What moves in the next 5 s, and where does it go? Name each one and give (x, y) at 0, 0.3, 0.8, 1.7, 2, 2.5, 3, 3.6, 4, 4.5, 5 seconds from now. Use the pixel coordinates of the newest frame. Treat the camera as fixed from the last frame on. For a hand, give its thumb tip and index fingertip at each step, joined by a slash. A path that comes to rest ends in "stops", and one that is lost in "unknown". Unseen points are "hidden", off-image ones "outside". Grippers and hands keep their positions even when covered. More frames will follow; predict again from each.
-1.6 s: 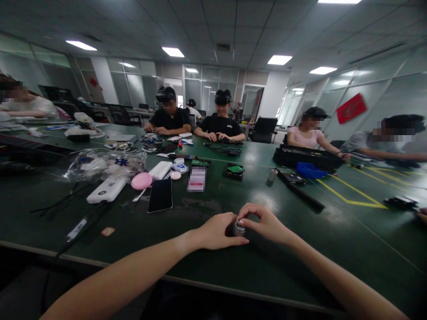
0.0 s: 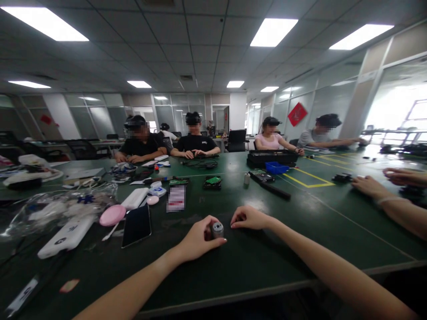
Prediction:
right hand: (233, 228)/(232, 225) (222, 213)/(220, 213) (217, 222)/(216, 222) (222, 218)/(220, 217) (240, 226)/(237, 223) (232, 216)/(232, 214) (217, 226)/(216, 223) (217, 226)/(214, 225) (237, 221)/(233, 219) (239, 225)/(236, 221) (218, 227)/(215, 221)

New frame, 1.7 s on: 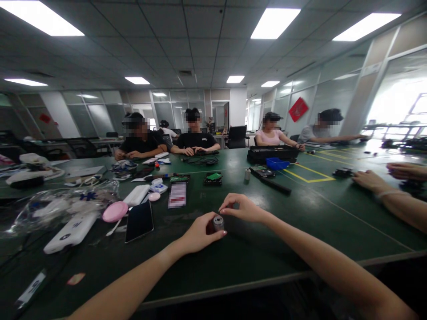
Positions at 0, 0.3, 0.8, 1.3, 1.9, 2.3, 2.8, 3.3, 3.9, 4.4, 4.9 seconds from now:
right hand: (223, 212)/(221, 211) (240, 220)/(238, 217) (232, 210)/(232, 209) (218, 220)/(216, 217) (218, 220)/(215, 219) (237, 215)/(234, 213) (239, 219)/(237, 215) (219, 221)/(216, 215) (217, 220)/(218, 220) (218, 221)/(217, 220) (233, 214)/(232, 214)

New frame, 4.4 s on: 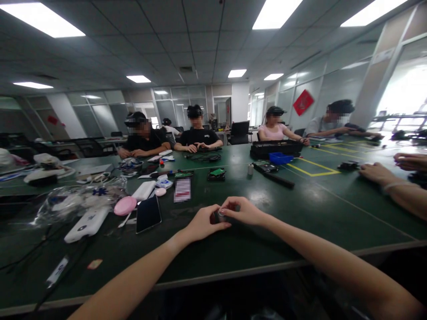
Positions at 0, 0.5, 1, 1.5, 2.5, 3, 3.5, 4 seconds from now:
right hand: (222, 212)/(222, 212) (237, 207)/(235, 206) (241, 214)/(240, 210) (225, 203)/(225, 202) (223, 206)/(222, 207) (221, 210)/(221, 210) (220, 213)/(223, 214) (228, 200)/(228, 199)

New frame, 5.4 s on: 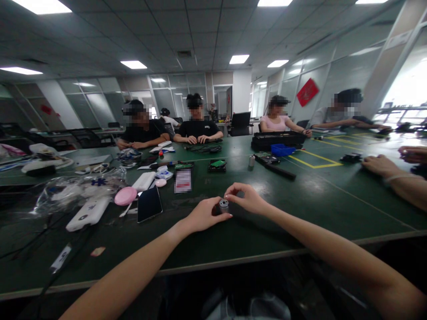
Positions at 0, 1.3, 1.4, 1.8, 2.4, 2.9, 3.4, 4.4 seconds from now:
right hand: (226, 198)/(226, 198) (223, 203)/(225, 204) (223, 202)/(225, 204) (235, 190)/(239, 192) (240, 202)/(240, 198) (234, 187)/(234, 187) (225, 201)/(224, 200) (233, 187)/(232, 187)

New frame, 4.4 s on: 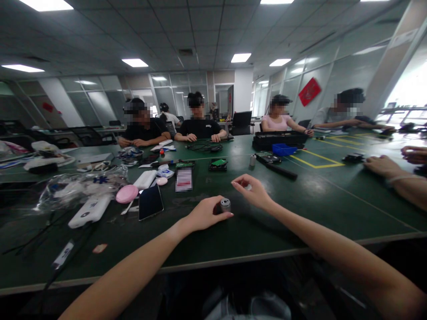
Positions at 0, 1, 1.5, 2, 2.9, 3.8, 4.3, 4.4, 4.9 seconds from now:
right hand: (234, 186)/(233, 186) (233, 187)/(231, 187) (227, 199)/(225, 198) (226, 201)/(223, 200) (231, 191)/(229, 191) (240, 196)/(239, 195) (229, 200)/(225, 199) stops

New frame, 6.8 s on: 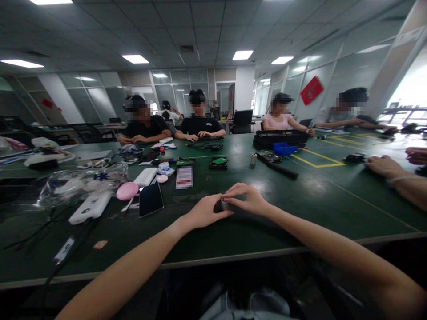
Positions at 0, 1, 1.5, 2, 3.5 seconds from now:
right hand: (228, 201)/(223, 198) (238, 193)/(235, 190) (227, 199)/(226, 197) (226, 199)/(225, 199) (237, 196)/(241, 198)

